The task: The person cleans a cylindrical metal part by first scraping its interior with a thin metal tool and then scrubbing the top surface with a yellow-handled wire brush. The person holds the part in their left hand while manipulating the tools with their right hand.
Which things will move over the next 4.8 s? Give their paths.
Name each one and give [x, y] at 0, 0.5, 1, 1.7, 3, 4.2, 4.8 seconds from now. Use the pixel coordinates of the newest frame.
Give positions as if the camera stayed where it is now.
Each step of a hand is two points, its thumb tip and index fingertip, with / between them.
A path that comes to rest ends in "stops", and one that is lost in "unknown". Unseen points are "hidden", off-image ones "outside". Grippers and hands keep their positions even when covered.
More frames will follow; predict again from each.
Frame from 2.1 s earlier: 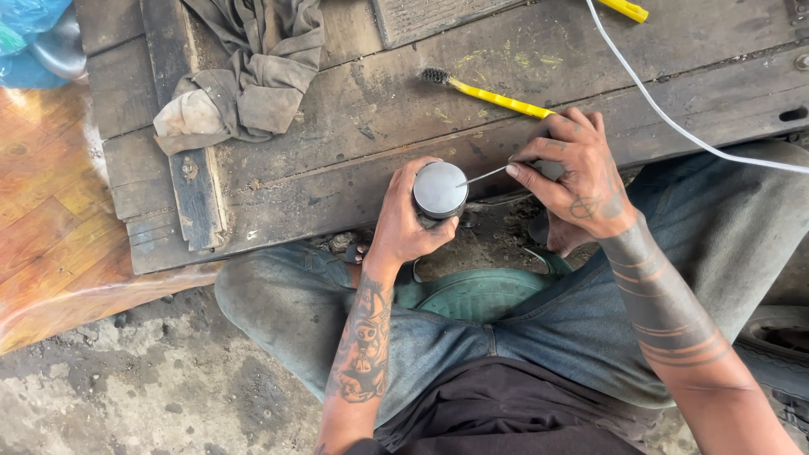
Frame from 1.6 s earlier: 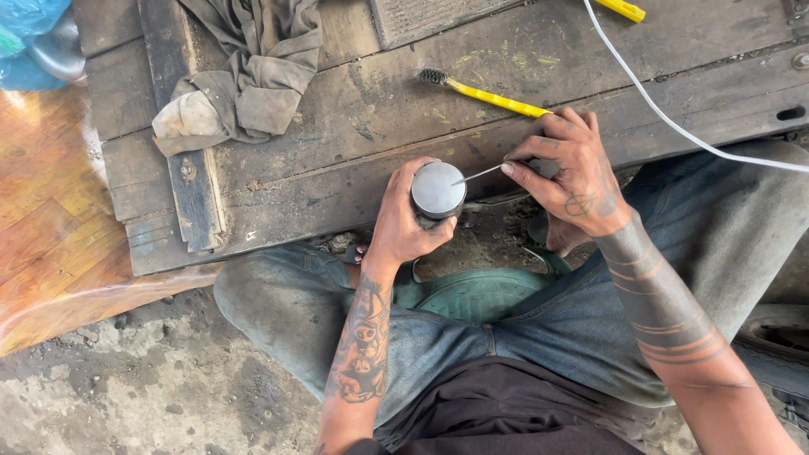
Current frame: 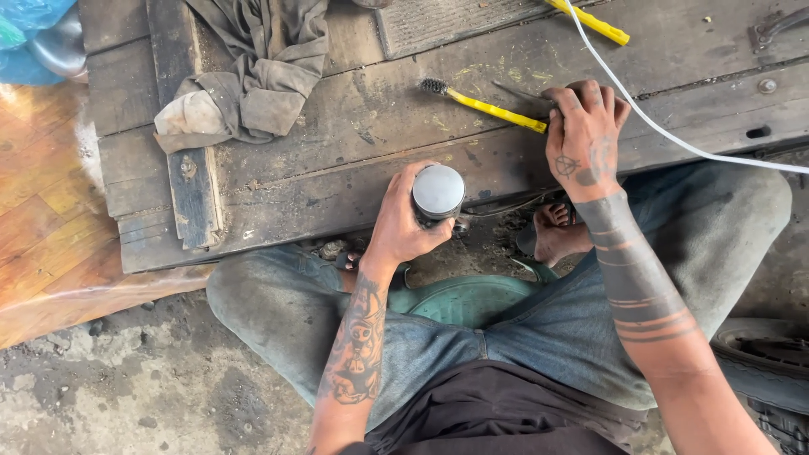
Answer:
yellow-handled wire brush: [575, 13] [566, 1] [515, 12] [476, 141] [486, 132] [476, 135] [476, 135]
right hand: [558, 116]/[548, 97] [570, 35]/outside [550, 44]/[542, 39] [476, 147]/[506, 136] [482, 135]/[518, 126] [470, 144]/[504, 142] [456, 179]/[498, 153]

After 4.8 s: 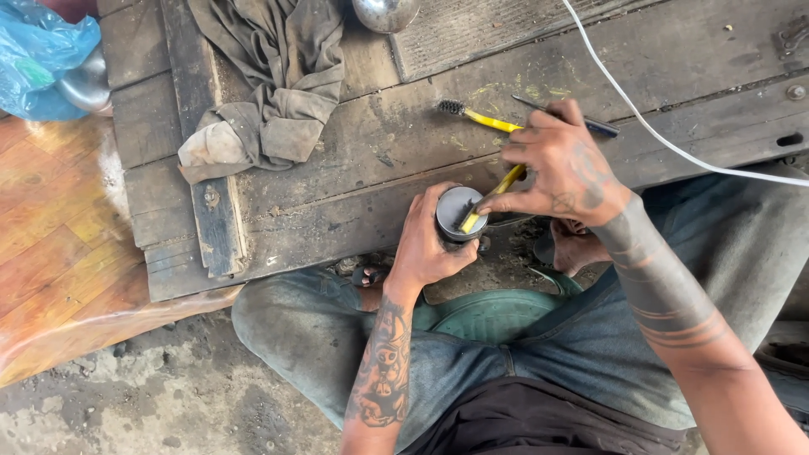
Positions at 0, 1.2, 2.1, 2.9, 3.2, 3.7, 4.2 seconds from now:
yellow-handled wire brush: [516, 173] [518, 157] [512, 169] [528, 171] [550, 163] [541, 179] [540, 164]
right hand: [481, 201]/[521, 172] [472, 185]/[511, 164] [456, 197]/[498, 180] [475, 202]/[509, 182] [499, 195]/[530, 175] [498, 204]/[527, 184] [487, 188]/[524, 174]

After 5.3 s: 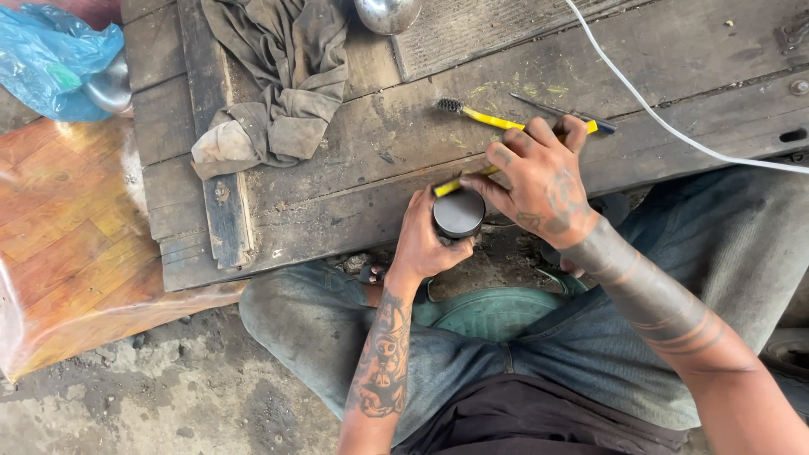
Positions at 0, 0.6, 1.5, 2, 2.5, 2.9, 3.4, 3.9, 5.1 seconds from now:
yellow-handled wire brush: [512, 161] [525, 163] [547, 160] [541, 170] [522, 185] [535, 173] [552, 159] [549, 144] [529, 142]
left hand: [469, 243]/[459, 185] [468, 245]/[458, 190] [467, 247]/[458, 191] [468, 247]/[459, 190] [466, 244]/[457, 186] [466, 247]/[457, 190] [468, 240]/[458, 191] [467, 246]/[459, 188] [474, 238]/[426, 167]
right hand: [458, 188]/[491, 173] [473, 196]/[501, 180] [501, 192]/[529, 174] [499, 193]/[528, 178] [474, 207]/[505, 197] [482, 196]/[511, 184] [497, 190]/[528, 165] [500, 163]/[528, 150] [476, 159]/[504, 150]

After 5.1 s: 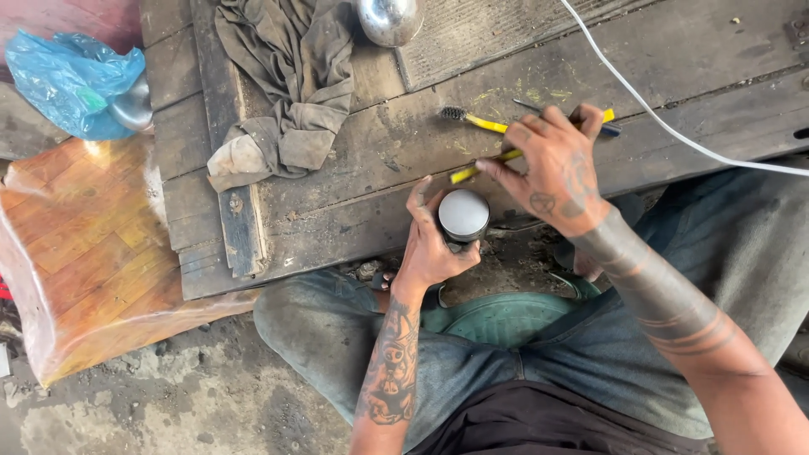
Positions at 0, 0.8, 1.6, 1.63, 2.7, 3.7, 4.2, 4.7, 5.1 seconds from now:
yellow-handled wire brush: [531, 148] [507, 154] [526, 177] [531, 171] [517, 195] [564, 150] [550, 159] [531, 172] [538, 160]
left hand: [479, 243]/[429, 174] [480, 243]/[418, 169] [477, 244]/[422, 171] [477, 245]/[422, 170] [477, 246]/[425, 175] [473, 247]/[451, 193] [459, 246]/[456, 193] [485, 240]/[449, 194] [486, 242]/[459, 179]
right hand: [479, 166]/[507, 156] [458, 179]/[488, 167] [482, 198]/[512, 187] [486, 194]/[514, 183] [473, 218]/[500, 207] [520, 179]/[541, 159] [506, 192]/[528, 169] [488, 196]/[508, 188] [495, 177]/[508, 179]

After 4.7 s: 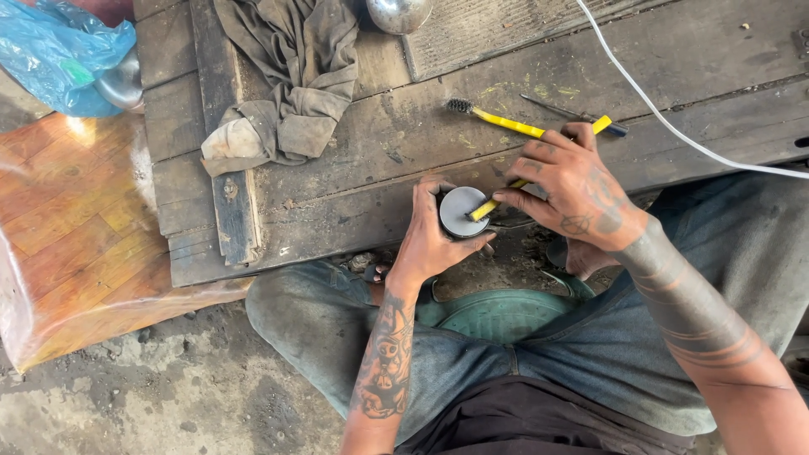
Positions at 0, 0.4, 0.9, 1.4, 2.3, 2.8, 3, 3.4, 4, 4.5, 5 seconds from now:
yellow-handled wire brush: [538, 171] [547, 159] [529, 178] [554, 168] [577, 138] [579, 134] [535, 179] [547, 168] [568, 150] [551, 172] [565, 153]
left hand: [488, 238]/[453, 190] [490, 240]/[465, 175] [483, 242]/[467, 183] [490, 244]/[471, 189] stops
right hand: [495, 193]/[515, 187] [502, 175]/[515, 177] [482, 208]/[505, 202] [490, 203]/[514, 187] [500, 169]/[532, 159] [507, 171]/[532, 157] [483, 215]/[506, 200] [492, 210]/[514, 194] [503, 191]/[530, 180] [489, 215]/[522, 203] [499, 195]/[531, 188]

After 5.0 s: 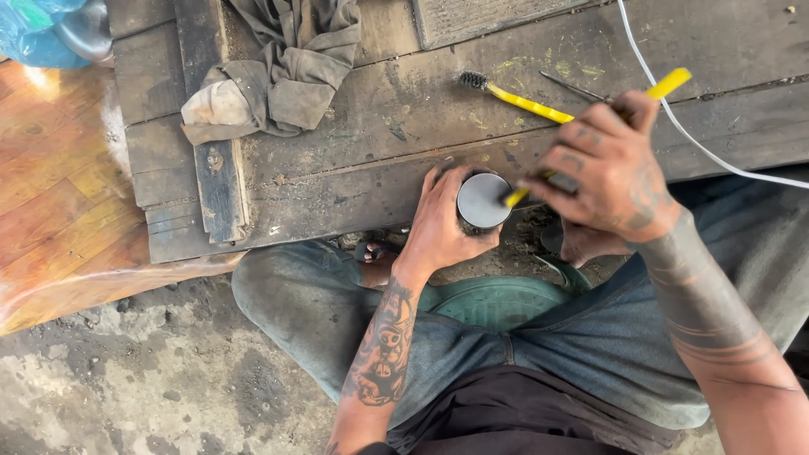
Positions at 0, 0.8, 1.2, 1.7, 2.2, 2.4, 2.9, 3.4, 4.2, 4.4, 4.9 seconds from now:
yellow-handled wire brush: [593, 140] [604, 129] [600, 128] [576, 150] [579, 141] [568, 148] [568, 152] [555, 160] [534, 180] [555, 183] [536, 181]
right hand: [515, 183]/[551, 176] [518, 148]/[548, 142] [519, 148]/[548, 140] [509, 168]/[532, 165] [507, 155]/[531, 155] [503, 160]/[530, 162] [502, 163]/[533, 166] [498, 171]/[519, 168] [549, 183]/[518, 179] [564, 181]/[532, 180] [557, 122]/[522, 158]

